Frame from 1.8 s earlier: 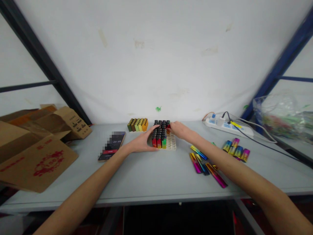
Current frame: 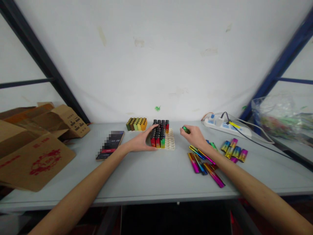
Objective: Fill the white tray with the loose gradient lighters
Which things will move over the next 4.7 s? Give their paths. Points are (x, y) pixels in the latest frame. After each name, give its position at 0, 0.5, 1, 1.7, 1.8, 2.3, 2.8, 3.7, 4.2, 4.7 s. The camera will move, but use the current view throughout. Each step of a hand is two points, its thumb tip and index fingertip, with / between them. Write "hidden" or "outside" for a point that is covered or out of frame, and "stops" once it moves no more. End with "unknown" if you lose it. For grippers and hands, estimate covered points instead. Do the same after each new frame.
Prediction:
green-gold gradient lighter: (186, 130) (180, 130) (170, 129) (167, 129) (167, 129) (167, 129) (167, 129) (167, 129) (167, 129) hidden
magenta-gold gradient lighter: (206, 156) (206, 156) (206, 156) (206, 156) (206, 156) (206, 156) (212, 159) (180, 131) (171, 131) (168, 130)
blue-gold gradient lighter: (197, 153) (197, 153) (197, 153) (197, 153) (197, 153) (196, 152) (192, 148) stops
right hand: (181, 130)/(187, 135) (175, 130)/(176, 133) (168, 128)/(170, 130) (172, 133)/(176, 134) (180, 133)/(181, 134) (197, 150)/(204, 147) (202, 157)/(208, 154) (177, 133)/(178, 131) (170, 132)/(170, 128) (168, 132)/(169, 127)

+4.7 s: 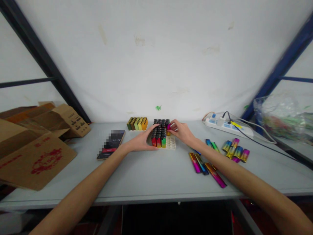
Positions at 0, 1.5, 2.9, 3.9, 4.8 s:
blue-gold gradient lighter: hidden (204, 150) (173, 132) (170, 133) (169, 132)
right hand: (168, 131)/(170, 127) (200, 154)/(203, 149) (173, 133)/(174, 131) (170, 136)/(170, 135) (190, 150)/(194, 147)

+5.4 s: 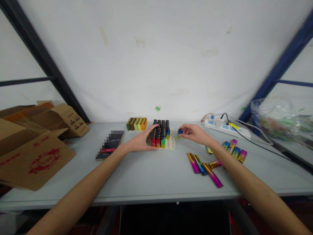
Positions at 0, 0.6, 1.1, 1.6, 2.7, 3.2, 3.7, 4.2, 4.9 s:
blue-gold gradient lighter: (180, 133) (171, 134) (170, 135) (169, 134) (168, 136) (168, 136) (168, 136) (168, 136) hidden
magenta-gold gradient lighter: (193, 163) (193, 163) (193, 163) (193, 163) (190, 158) (184, 144) (181, 134) (177, 134) (171, 137)
blue-gold gradient lighter: (200, 164) (200, 164) (200, 164) (200, 164) (200, 164) (196, 149) (198, 149) (198, 149) hidden
right hand: (179, 135)/(178, 133) (172, 136)/(172, 133) (171, 137)/(170, 134) (169, 136)/(171, 137) (191, 162)/(190, 153) (182, 145)/(187, 144) (182, 136)/(184, 136) (175, 135)/(176, 133) (169, 139)/(170, 139)

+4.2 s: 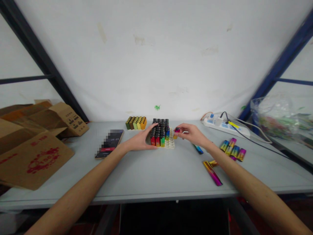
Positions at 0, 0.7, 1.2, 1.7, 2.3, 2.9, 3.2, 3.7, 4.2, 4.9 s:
magenta-gold gradient lighter: (177, 133) (170, 136) (168, 137) (167, 137) (167, 137) (167, 137) hidden hidden hidden hidden
blue-gold gradient lighter: (198, 149) hidden hidden (197, 146) (179, 134) (171, 138) (168, 139) stops
blue-gold gradient lighter: (207, 144) (207, 144) (207, 144) (207, 144) (207, 144) (207, 144) (207, 144) (207, 144) (208, 143) (175, 138)
right hand: (175, 134)/(175, 132) (169, 138)/(169, 138) (169, 139)/(170, 134) (195, 149)/(202, 148) (181, 135)/(180, 137) (168, 140)/(170, 139) (165, 143)/(168, 142) (173, 139)/(178, 138) (205, 144)/(206, 139) (173, 138)/(172, 137)

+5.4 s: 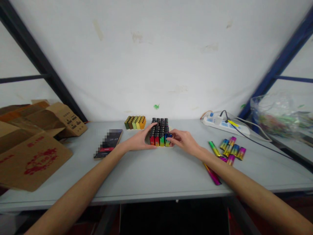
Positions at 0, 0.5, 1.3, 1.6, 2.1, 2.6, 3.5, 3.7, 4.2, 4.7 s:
magenta-gold gradient lighter: (212, 174) (212, 174) (212, 174) (212, 174) (206, 174) (206, 155) (186, 151) stops
green-gold gradient lighter: (215, 149) (215, 149) (215, 149) (212, 144) (200, 144) (198, 143) (181, 137) stops
blue-gold gradient lighter: (224, 144) (224, 144) hidden hidden (204, 141) (197, 139) (186, 136) stops
magenta-gold gradient lighter: (230, 146) (230, 146) (227, 139) (226, 138) (208, 138) (205, 132) (200, 129) (201, 130) (180, 122) (173, 125)
blue-gold gradient lighter: (235, 150) (235, 150) hidden hidden (214, 143) (204, 139) (193, 134) stops
magenta-gold gradient lighter: (241, 153) (241, 153) hidden hidden (221, 144) (223, 142) (200, 136) stops
magenta-gold gradient lighter: (217, 160) (217, 160) (217, 160) (213, 161) (208, 164) (200, 156) (187, 144) stops
magenta-gold gradient lighter: (230, 160) (230, 160) (230, 160) (225, 163) hidden hidden (199, 148) stops
right hand: (167, 140)/(168, 137) (165, 142)/(168, 141) (212, 140)/(210, 134) (214, 152)/(207, 147) (203, 171)/(201, 149) (201, 156)/(199, 139) (198, 127)/(192, 125) (204, 131)/(199, 130) (178, 123)/(176, 118) (170, 127)/(174, 128)

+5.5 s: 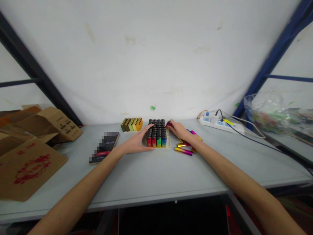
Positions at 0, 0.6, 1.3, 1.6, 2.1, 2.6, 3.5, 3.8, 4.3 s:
red-gold gradient lighter: hidden hidden (190, 139) (187, 134) (173, 128) (169, 127) stops
right hand: (168, 127)/(168, 126) (166, 127)/(167, 127) (180, 136)/(185, 135) (180, 128)/(182, 130) (175, 124)/(176, 124) (170, 129)/(170, 126) (169, 123)/(173, 125) stops

